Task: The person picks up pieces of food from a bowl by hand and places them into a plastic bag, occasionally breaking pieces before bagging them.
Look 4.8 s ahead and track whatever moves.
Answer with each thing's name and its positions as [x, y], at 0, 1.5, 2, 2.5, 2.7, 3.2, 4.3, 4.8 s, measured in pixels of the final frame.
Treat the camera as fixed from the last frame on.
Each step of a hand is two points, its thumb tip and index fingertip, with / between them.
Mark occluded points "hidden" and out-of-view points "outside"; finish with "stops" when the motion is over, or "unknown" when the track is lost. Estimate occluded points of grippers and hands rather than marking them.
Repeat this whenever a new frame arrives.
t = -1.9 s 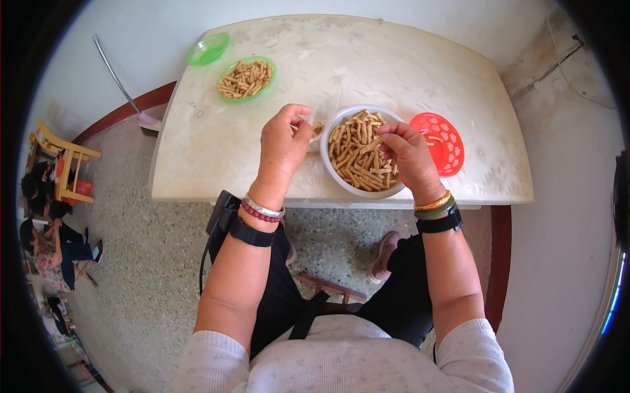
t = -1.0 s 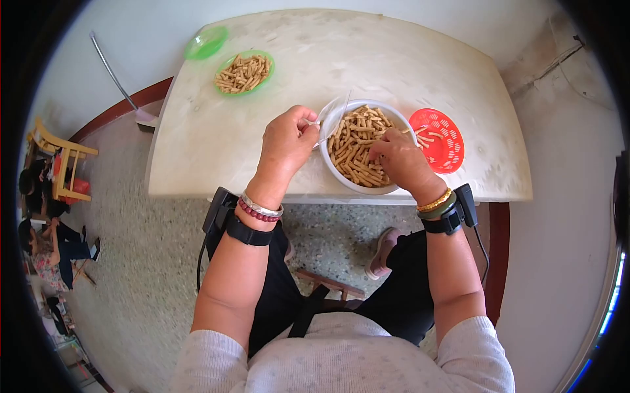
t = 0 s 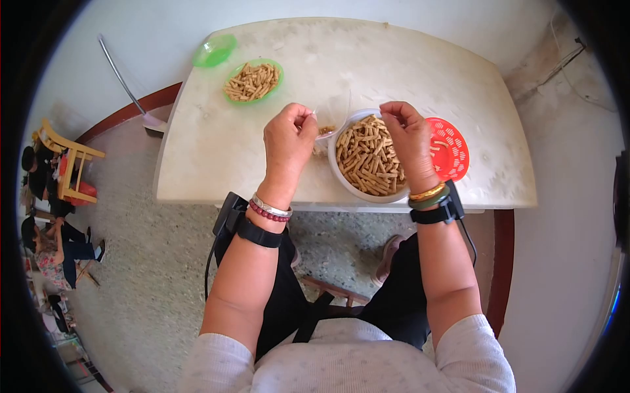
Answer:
left hand: [313, 117]/[311, 118] [318, 127]/[316, 124] [329, 140]/[329, 126] [349, 157]/[355, 144] [325, 143]/[281, 100] [360, 158]/[369, 143] [319, 125]/[318, 125] [323, 136]/[321, 121]
right hand: [382, 117]/[381, 109] [377, 114]/[376, 105] [386, 163]/[382, 157] [383, 170]/[380, 162] [384, 167]/[383, 162] [373, 170]/[372, 165] [353, 122]/[356, 108] [377, 170]/[376, 169]

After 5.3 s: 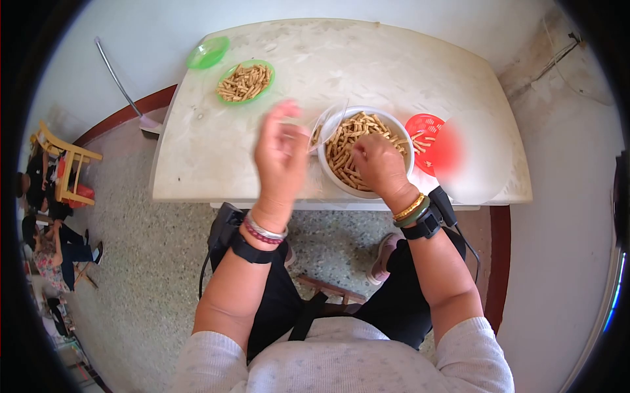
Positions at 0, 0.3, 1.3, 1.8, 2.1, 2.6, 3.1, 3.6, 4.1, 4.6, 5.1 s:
left hand: [300, 131]/[296, 110] [276, 124]/[276, 106] [314, 127]/[314, 128] [301, 121]/[301, 118] [314, 125]/[312, 116] [316, 131]/[313, 116] [305, 129]/[304, 109] [317, 132]/[306, 122] [307, 125]/[306, 125] [306, 126]/[306, 126] [313, 127]/[310, 123]
right hand: [357, 153]/[360, 152] [371, 126]/[361, 129] [333, 117]/[338, 103] [371, 120]/[368, 112] [374, 136]/[372, 134] [364, 176]/[366, 176] [363, 161]/[365, 159] [363, 136]/[365, 131] [373, 121]/[370, 118] [347, 113]/[346, 108] [383, 148]/[383, 145]

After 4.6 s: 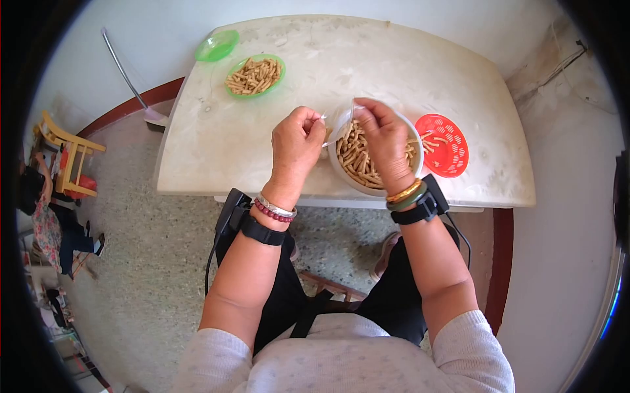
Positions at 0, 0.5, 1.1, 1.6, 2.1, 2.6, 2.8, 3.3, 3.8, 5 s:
clear plastic bag: [335, 126] [336, 126] [331, 127] [330, 128] [328, 130] [332, 130] [331, 126] [324, 130] [323, 131] [339, 128]
tan food stick: hidden hidden [378, 129] [338, 116] hidden hidden hidden hidden hidden hidden
tan food stick: hidden hidden hidden hidden hidden hidden [386, 138] [370, 117] [330, 128] hidden
left hand: [319, 122]/[318, 121] [326, 123]/[322, 119] [320, 127]/[318, 115] [320, 127]/[319, 114] [317, 125]/[317, 111] [322, 129]/[323, 113] [321, 129]/[321, 112] [310, 129]/[312, 111] [312, 131]/[314, 113] [321, 121]/[326, 104]
right hand: [360, 110]/[359, 105] [393, 146]/[393, 143] [378, 134]/[373, 134] [345, 120]/[340, 117] [404, 127]/[401, 124] [381, 157]/[389, 153] [388, 147]/[393, 145] [379, 128]/[370, 122] [340, 121]/[333, 114] [380, 139]/[373, 127]

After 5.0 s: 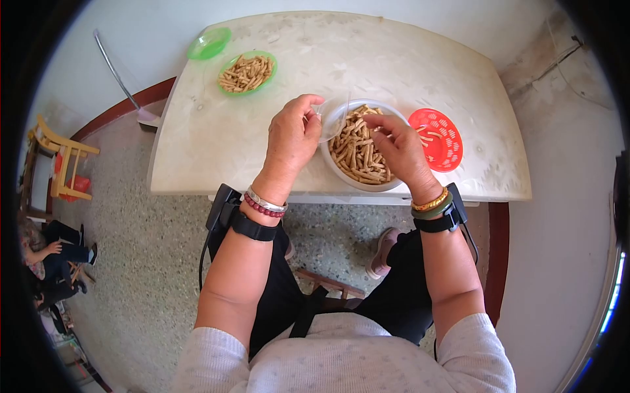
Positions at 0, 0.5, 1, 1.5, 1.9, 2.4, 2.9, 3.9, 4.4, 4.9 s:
clear plastic bag: [332, 123] [333, 120] [324, 125] [327, 123] [339, 116] [332, 126] [332, 126] [332, 126] [332, 126] [346, 128]
tan food stick: hidden hidden hidden hidden hidden hidden [368, 140] [345, 123] [357, 128] hidden
left hand: [313, 116]/[318, 100] [319, 124]/[315, 106] [312, 132]/[309, 115] [316, 126]/[313, 125] [323, 112]/[321, 111] [312, 119]/[312, 105] [360, 153]/[359, 135] [346, 124]/[355, 124] [353, 129]/[360, 122] [334, 123]/[326, 117]
right hand: [374, 134]/[367, 122] [369, 151]/[369, 147] [372, 148]/[372, 144] [338, 131]/[340, 120] [369, 139]/[368, 133] [355, 153]/[355, 146] [383, 129]/[379, 138] [361, 150]/[353, 149] [370, 137]/[365, 136] [369, 124]/[376, 123]

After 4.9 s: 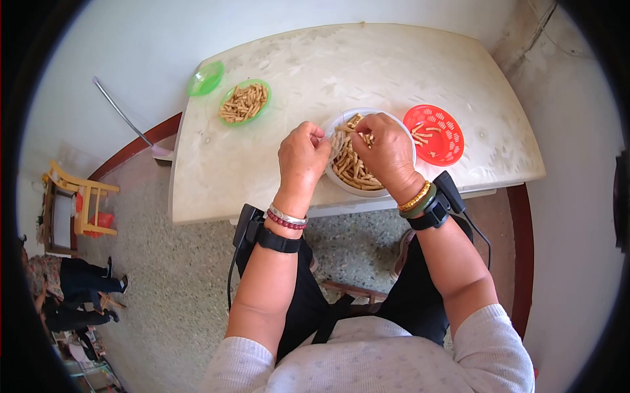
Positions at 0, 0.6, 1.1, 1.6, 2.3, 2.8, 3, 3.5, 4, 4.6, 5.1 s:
clear plastic bag: [336, 140] [322, 142] stops
tan food stick: hidden hidden hidden hidden hidden hidden [359, 159] [337, 147] [332, 130] [364, 148] [342, 153]
left hand: [326, 138]/[318, 134] [307, 131]/[306, 130] [248, 287]/[269, 277] outside [314, 360]/[309, 339] [346, 172]/[342, 182] [339, 164]/[341, 158] [331, 154]/[332, 149] [331, 137]/[329, 135] [357, 156]/[355, 146] [346, 160]/[350, 153]
right hand: [356, 133]/[363, 131] [382, 120]/[382, 118] [396, 138]/[393, 137] [400, 145]/[395, 144] [379, 144]/[379, 141] [363, 161]/[364, 159] [371, 157]/[370, 153] [379, 135]/[375, 137] [371, 142]/[371, 139] [366, 147]/[358, 143] [390, 132]/[388, 130]

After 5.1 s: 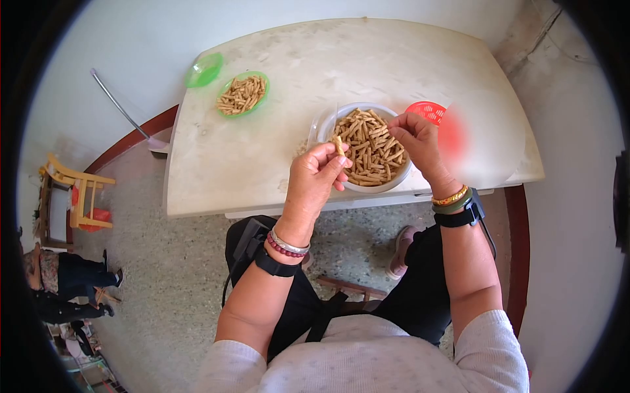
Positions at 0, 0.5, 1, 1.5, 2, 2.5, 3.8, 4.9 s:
clear plastic bag: [314, 137] [314, 137] [314, 137] [313, 141] [321, 138] [307, 142] [304, 140] [298, 140]
tan food stick: [340, 147] [331, 146] [347, 122] hidden hidden hidden hidden hidden
left hand: [344, 155]/[348, 148] [338, 149]/[340, 143] [311, 130]/[302, 116] [304, 130]/[304, 129] [310, 139]/[310, 131] [298, 139]/[297, 124] [298, 137]/[300, 130] [300, 137]/[302, 133]
right hand: [390, 127]/[388, 126] [350, 148]/[346, 144] [353, 127]/[355, 125] [353, 119]/[349, 104] [369, 149]/[377, 149] [363, 154]/[370, 150] [341, 142]/[343, 136] [345, 122]/[344, 118]

